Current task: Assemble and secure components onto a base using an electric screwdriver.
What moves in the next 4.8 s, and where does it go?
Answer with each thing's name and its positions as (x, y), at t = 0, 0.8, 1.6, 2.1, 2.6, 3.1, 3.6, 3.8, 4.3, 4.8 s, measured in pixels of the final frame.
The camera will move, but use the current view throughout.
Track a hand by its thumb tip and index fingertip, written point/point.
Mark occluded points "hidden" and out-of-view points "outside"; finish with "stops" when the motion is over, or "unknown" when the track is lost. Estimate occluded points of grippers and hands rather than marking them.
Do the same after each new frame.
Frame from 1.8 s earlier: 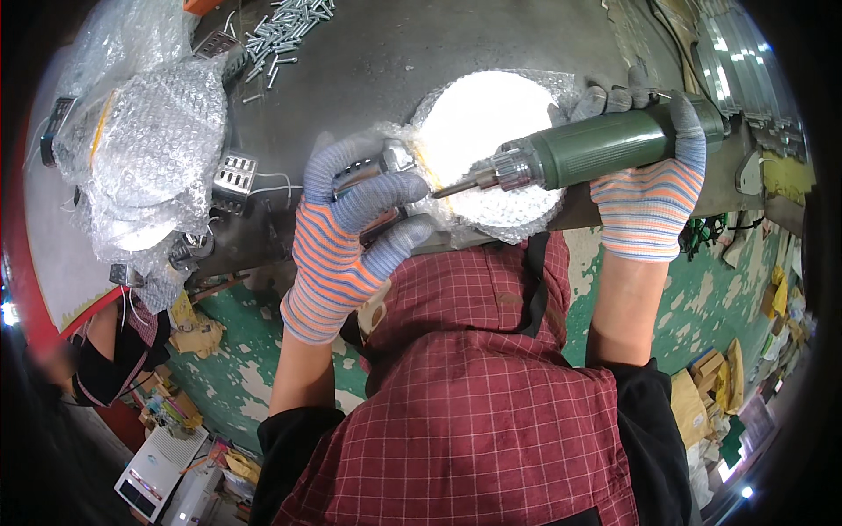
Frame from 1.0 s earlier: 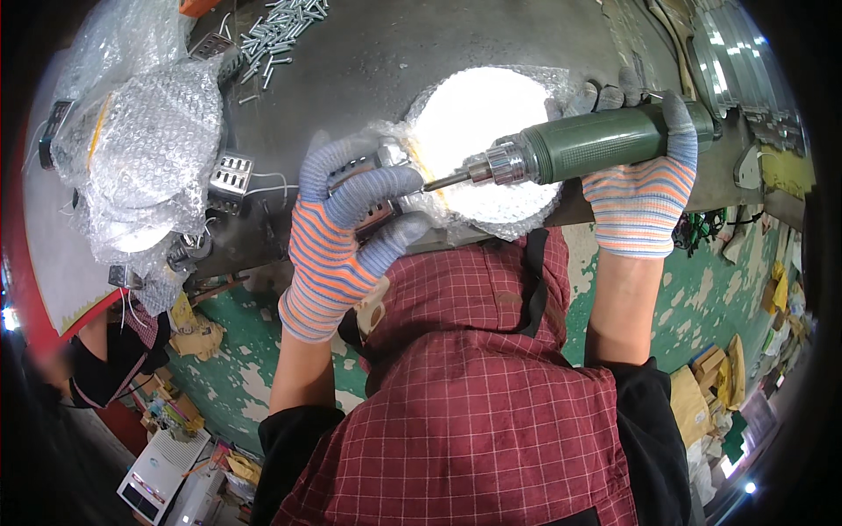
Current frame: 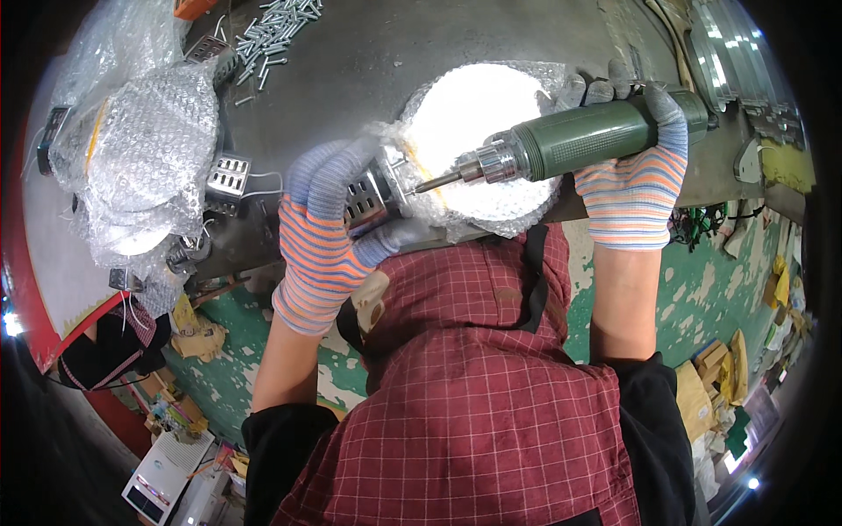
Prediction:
green electric screwdriver: (578, 138) (574, 140) (573, 123) (569, 115) (568, 116) (674, 99) (666, 58) (668, 73) stops
bubble-wrapped disc with metal terminal box: (458, 154) (457, 153) (454, 157) (454, 154) (454, 156) (467, 150) (494, 139) (460, 128) (459, 126) (471, 156)
left hand: (420, 229)/(374, 148) (421, 225)/(371, 149) (424, 230)/(371, 152) (424, 232)/(370, 148) (425, 235)/(375, 146) (399, 222)/(381, 143) (377, 181)/(410, 160) (352, 128)/(416, 151) (360, 224)/(332, 177) (477, 204)/(471, 143)
right hand: (652, 91)/(637, 83) (645, 97)/(626, 80) (652, 80)/(626, 57) (640, 68)/(622, 55) (634, 67)/(621, 60) (717, 43)/(687, 29) (639, 59)/(653, 7) (455, 204)/(459, 83) (469, 134)/(469, 101) (377, 48)/(369, 31)

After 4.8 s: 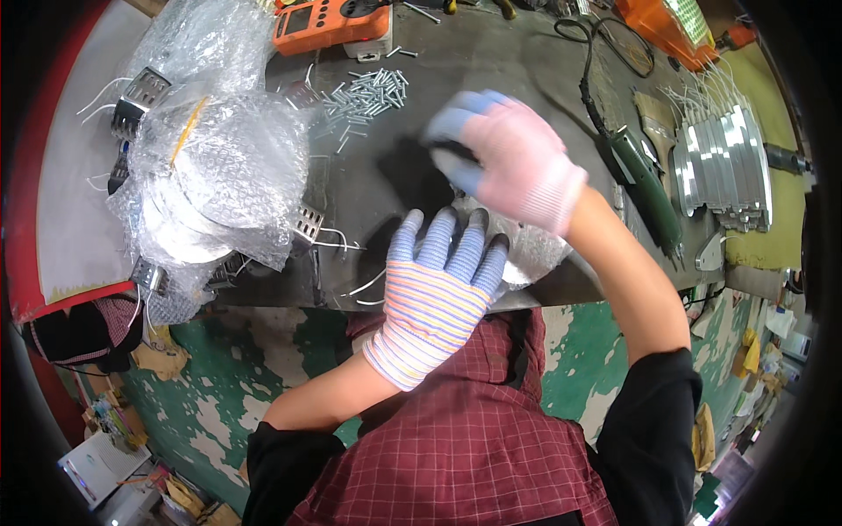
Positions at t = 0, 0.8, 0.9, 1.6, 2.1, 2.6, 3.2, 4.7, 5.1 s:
green electric screwdriver: (647, 192) (647, 192) (647, 192) (647, 192) (647, 192) (647, 192) (647, 192) (649, 181) (666, 240)
bubble-wrapped disc with metal terminal box: (493, 250) (490, 247) (490, 248) (498, 218) (499, 222) (488, 219) (490, 244) (502, 228) (501, 228)
left hand: (490, 286)/(497, 240) (502, 298)/(498, 254) (504, 300)/(500, 255) (479, 337)/(471, 311) (453, 291)/(429, 218) (458, 287)/(439, 217) stops
right hand: (448, 153)/(444, 136) (397, 135)/(399, 122) (394, 131)/(395, 119) (476, 269)/(476, 249) (471, 266)/(461, 246) (467, 239)/(465, 214) (410, 144)/(414, 129) (638, 185)/(652, 142) (730, 213)/(709, 185)

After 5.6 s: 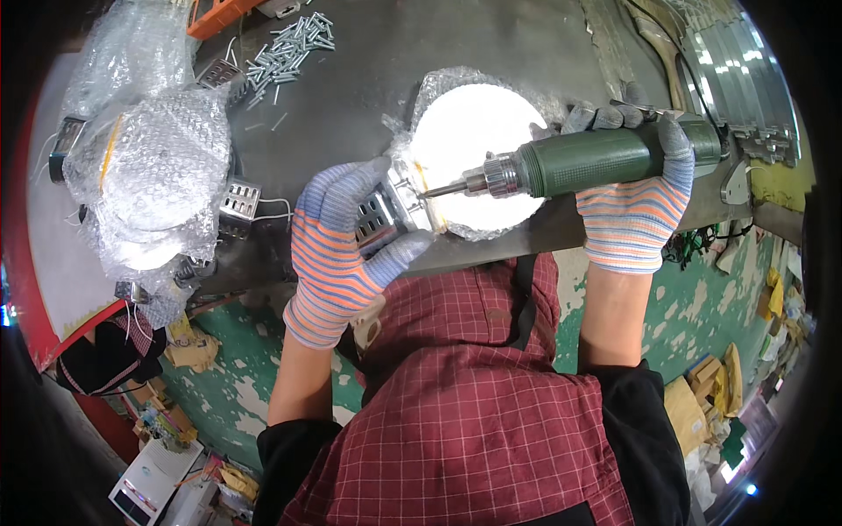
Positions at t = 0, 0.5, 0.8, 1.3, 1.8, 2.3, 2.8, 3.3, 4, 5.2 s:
green electric screwdriver: (583, 160) (579, 162) (575, 159) (568, 156) (568, 158) (572, 157) (570, 138) (574, 153) (577, 164) (559, 128)
left hand: (426, 242)/(384, 168) (424, 243)/(380, 173) (425, 243)/(381, 171) (424, 248)/(383, 171) (427, 244)/(381, 174) (425, 242)/(387, 172) (426, 245)/(397, 172) (414, 246)/(409, 163) (416, 245)/(408, 178) (421, 251)/(372, 173)
right hand: (671, 127)/(647, 100) (665, 122)/(639, 96) (648, 110)/(626, 95) (634, 100)/(611, 86) (622, 104)/(611, 101) (631, 101)/(614, 87) (643, 98)/(631, 88) (657, 112)/(634, 85) (666, 125)/(637, 86) (607, 71)/(593, 66)

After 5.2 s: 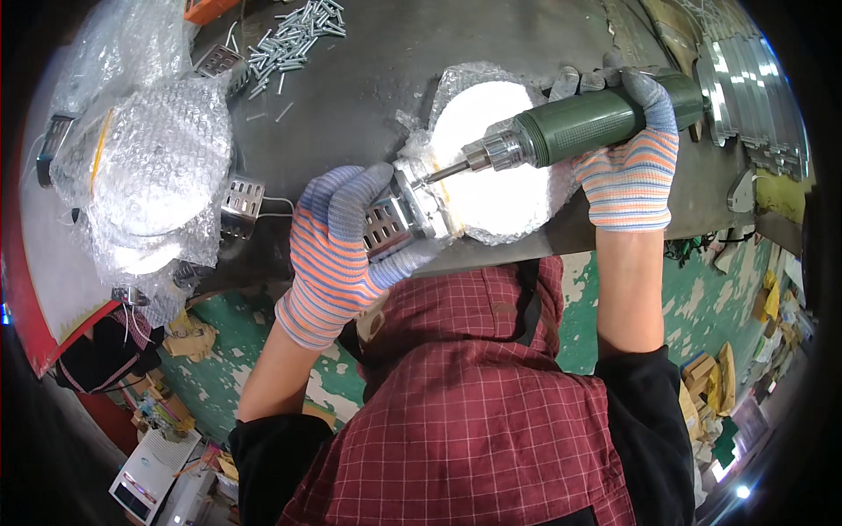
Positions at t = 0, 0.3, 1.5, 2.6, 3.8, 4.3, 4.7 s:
green electric screwdriver: (574, 128) (575, 131) (586, 152) (574, 147) (601, 174) (589, 168) (581, 167)
bubble-wrapped disc with metal terminal box: (474, 166) (470, 164) (476, 165) (475, 166) (494, 176) (491, 171) (486, 171)
left hand: (431, 250)/(383, 169) (426, 246)/(385, 171) (433, 244)/(389, 168) (432, 236)/(378, 166) (330, 287)/(320, 239) (453, 237)/(439, 188) (453, 238)/(434, 182)
right hand: (628, 74)/(613, 67) (625, 76)/(616, 75) (655, 111)/(641, 105) (637, 108)/(626, 112) (707, 154)/(684, 140) (690, 141)/(675, 127) (674, 125)/(658, 112)

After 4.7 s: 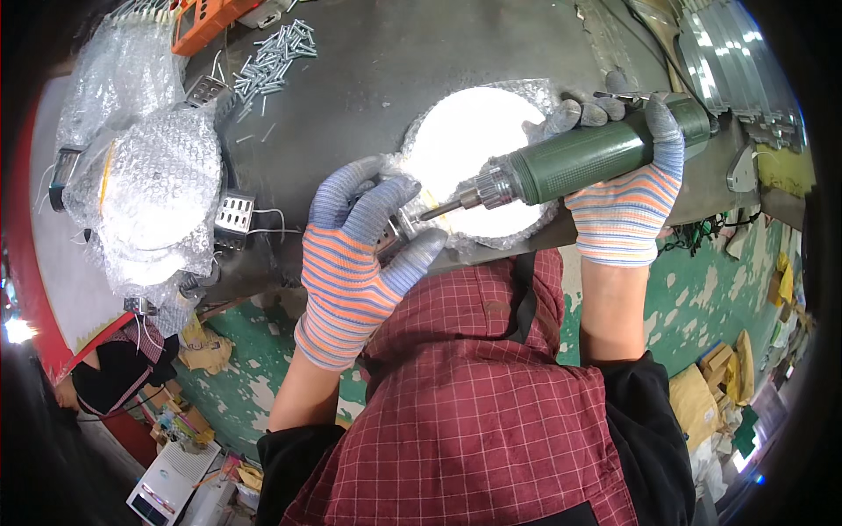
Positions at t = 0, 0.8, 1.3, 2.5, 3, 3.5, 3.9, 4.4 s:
green electric screwdriver: (572, 160) (567, 160) (562, 139) (647, 122) (637, 67) (638, 79) stops
bubble-wrapped disc with metal terminal box: (460, 171) (459, 172) (457, 177) (461, 169) (479, 148) (490, 146) (475, 152) (475, 152)
stack of bubble-wrapped discs: (149, 193) (149, 193) (149, 193) (149, 193) (149, 193) (149, 193) (158, 206) (156, 217)
left hand: (434, 239)/(409, 186) (441, 237)/(411, 185) (434, 234)/(399, 173) (416, 253)/(338, 182) (311, 294)/(306, 285) (355, 335)/(342, 325) (147, 317)/(137, 316) (126, 250)/(125, 235)
right hand: (654, 105)/(636, 93) (623, 105)/(614, 104) (627, 82)/(619, 85) (682, 58)/(646, 57) (616, 87)/(625, 25) (431, 193)/(383, 103) (212, 157)/(222, 81) (244, 141)/(270, 138)

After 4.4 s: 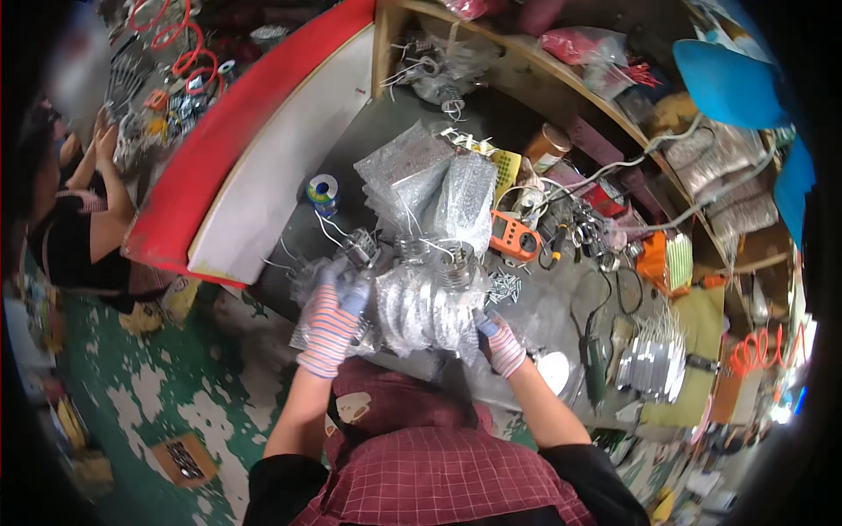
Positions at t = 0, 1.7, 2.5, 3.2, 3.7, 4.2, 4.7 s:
stack of bubble-wrapped discs: (421, 305) (411, 330) (398, 331) (508, 114) (516, 115) (509, 113) (505, 101)
left hand: (365, 287)/(347, 263) (361, 309)/(375, 296) (338, 278)/(367, 270) (487, 97)/(501, 105) (504, 97)/(514, 110) (510, 92)/(521, 104) (500, 88)/(514, 96)
right hand: (476, 314)/(466, 310) (468, 333)/(454, 306) (452, 347)/(462, 286) (561, 150)/(546, 143) (565, 132)/(547, 129) (549, 136)/(538, 134) (540, 117)/(538, 117)

